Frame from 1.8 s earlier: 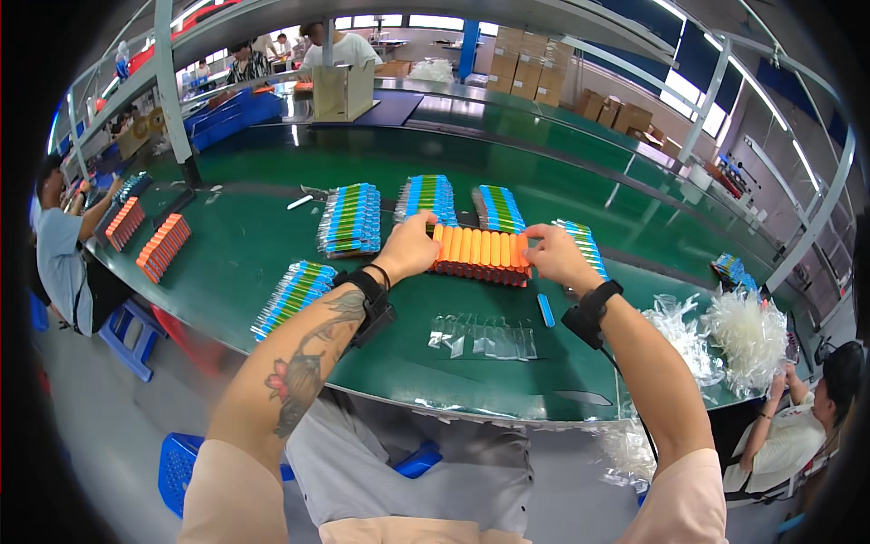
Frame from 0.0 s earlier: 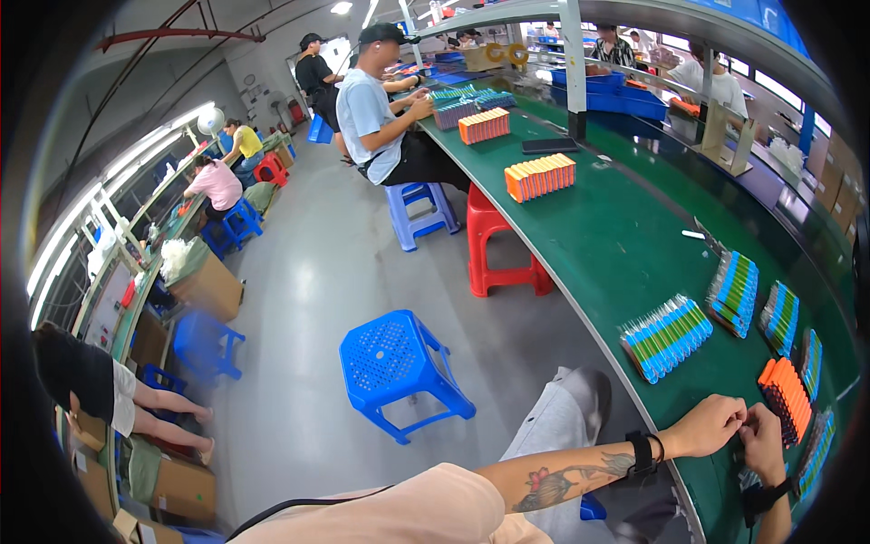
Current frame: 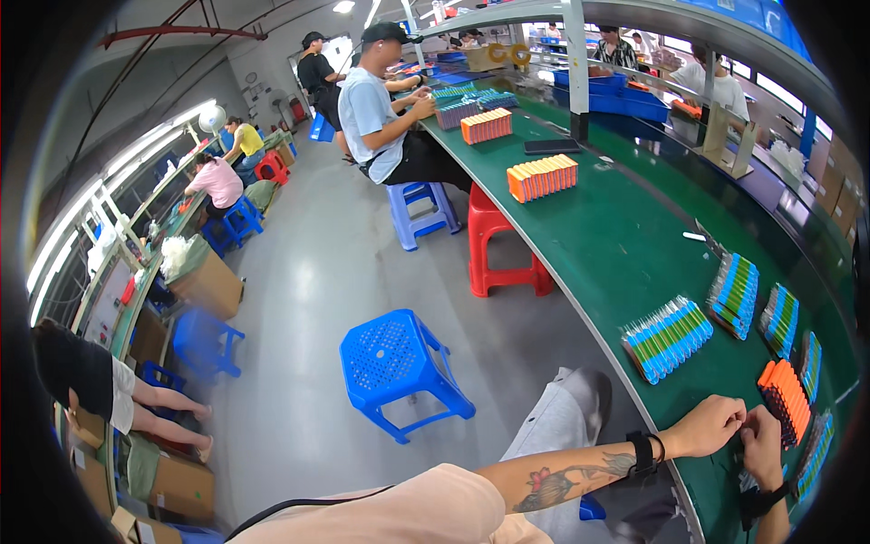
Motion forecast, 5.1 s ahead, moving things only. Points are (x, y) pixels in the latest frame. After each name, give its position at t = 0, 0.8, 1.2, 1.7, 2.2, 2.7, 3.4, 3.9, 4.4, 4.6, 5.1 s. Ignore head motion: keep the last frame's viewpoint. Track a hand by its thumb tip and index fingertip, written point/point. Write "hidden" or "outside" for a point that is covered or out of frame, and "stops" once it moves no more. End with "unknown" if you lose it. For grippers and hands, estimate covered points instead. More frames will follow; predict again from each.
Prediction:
row of orange and blue-green nail files: (667, 336) (667, 336) (667, 336) (667, 336) (667, 336) (676, 335) (651, 291) (712, 417) (736, 466) (751, 465) (730, 488)
left hand: (736, 424)/(737, 422) (727, 431)/(731, 426) (728, 436)/(732, 431) (731, 436)/(732, 430) (657, 429)/(675, 417) (643, 351)/(648, 347) (647, 277)/(650, 277) (663, 449)/(692, 381) (693, 448)/(706, 445) (726, 424)/(747, 432) (684, 453)/(710, 443)

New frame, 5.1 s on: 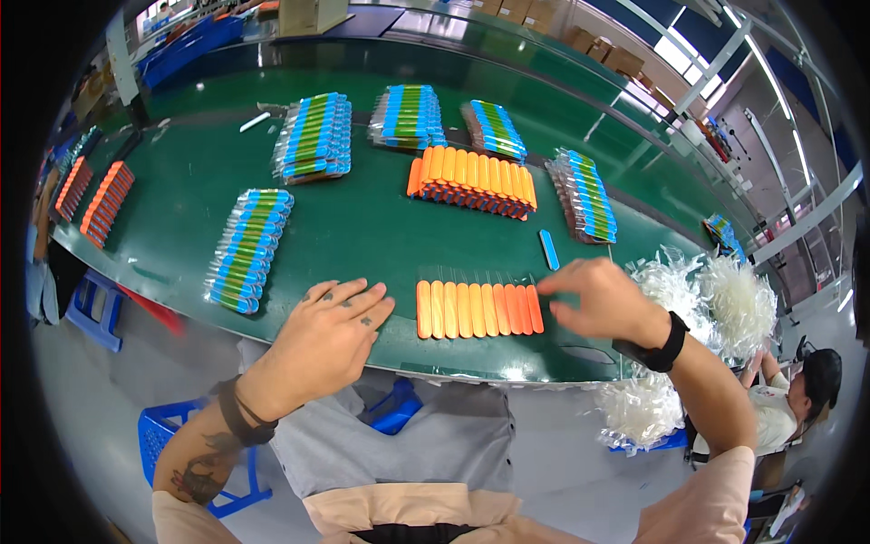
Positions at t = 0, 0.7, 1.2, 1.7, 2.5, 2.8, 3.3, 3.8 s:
row of orange and blue-green nail files: (478, 309) (478, 310) (480, 312) (480, 303) (510, 303) (475, 310) stops
single blue nail file: (548, 249) (517, 264) (515, 265) (443, 269) hidden hidden (434, 278) hidden
left hand: (370, 336)/(390, 301) (432, 345)/(430, 305) (433, 351)/(434, 306) (350, 399)/(339, 385) (268, 455)/(259, 445) (272, 466)/(264, 456) (261, 494)/(254, 485) (253, 508)/(246, 499)
right hand: (558, 303)/(552, 291) (519, 276)/(533, 270) (519, 276)/(520, 271) (458, 269)/(475, 262) (521, 283)/(538, 277) (461, 281)/(480, 273) (463, 273)/(484, 270) (467, 272)/(488, 267)

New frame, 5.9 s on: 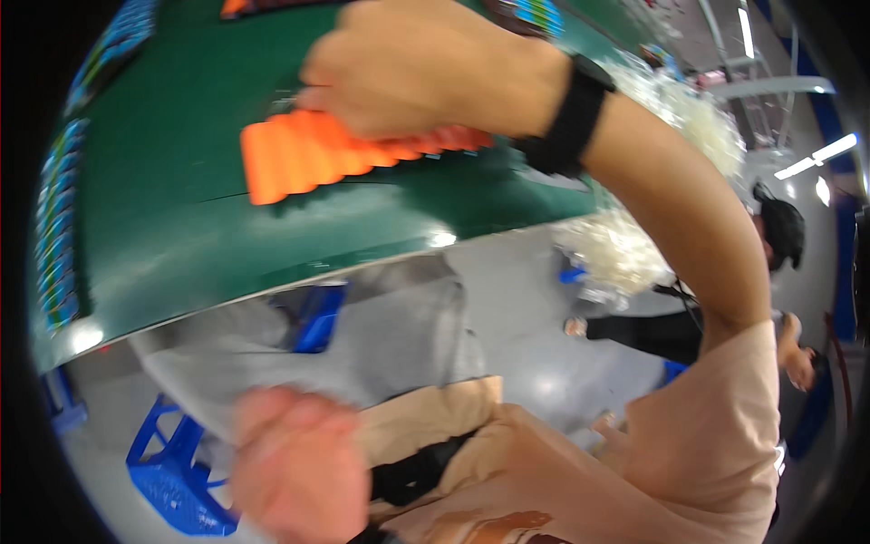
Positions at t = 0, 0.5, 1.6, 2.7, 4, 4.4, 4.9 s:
row of orange and blue-green nail files: (347, 150) (360, 139) (374, 140) (270, 109) (328, 86) (349, 84) (354, 97)
left hand: (261, 442)/(257, 380) (295, 391)/(304, 329) (206, 189)/(208, 175) (248, 180)/(227, 152) (240, 185)/(228, 172) unknown
right hand: (360, 101)/(387, 88) (335, 88)/(383, 86) (487, 104)/(490, 94) (283, 117)/(278, 114) (331, 114)/(364, 86) (384, 115)/(384, 73) (391, 136)/(388, 93)

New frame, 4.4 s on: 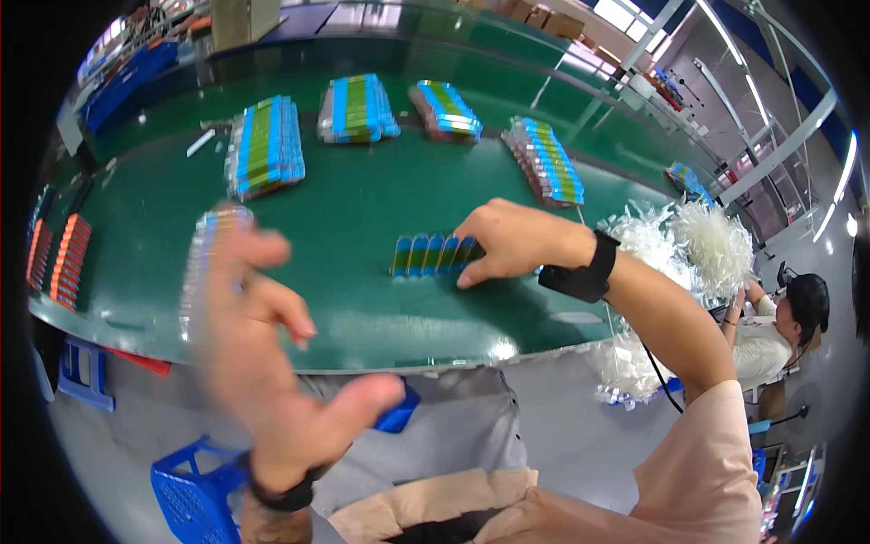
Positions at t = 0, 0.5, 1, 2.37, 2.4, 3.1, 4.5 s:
row of orange and blue-green nail files: (443, 254) (447, 263) (430, 248) (450, 251) (450, 252) (443, 249) (475, 333)
left hand: (408, 380)/(251, 213) (118, 434)/(52, 301) (101, 279)/(95, 271) (391, 248)/(383, 267) (391, 248)/(383, 267) (387, 245)/(375, 268) (414, 369)/(429, 347)
right hand: (465, 279)/(464, 247) (469, 292)/(467, 261) (451, 266)/(458, 249) (471, 273)/(485, 254) (481, 281)/(488, 256) (442, 221)/(475, 237) (527, 339)/(527, 320)

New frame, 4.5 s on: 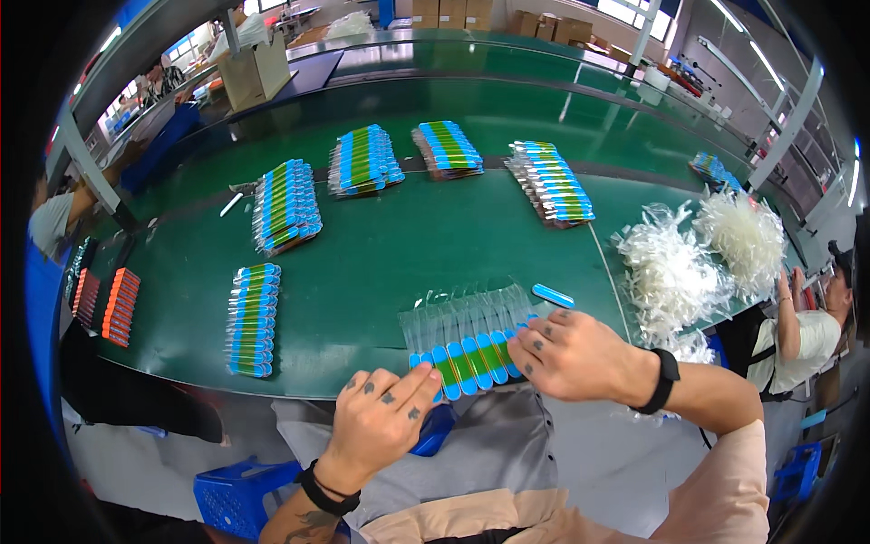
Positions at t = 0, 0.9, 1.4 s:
row of orange and blue-green nail files: (476, 363) (426, 239) (437, 240)
left hand: (423, 398)/(433, 378) (387, 272)/(374, 236) (400, 317)/(386, 284)
right hand: (532, 366)/(530, 348) (474, 250)/(471, 213) unknown

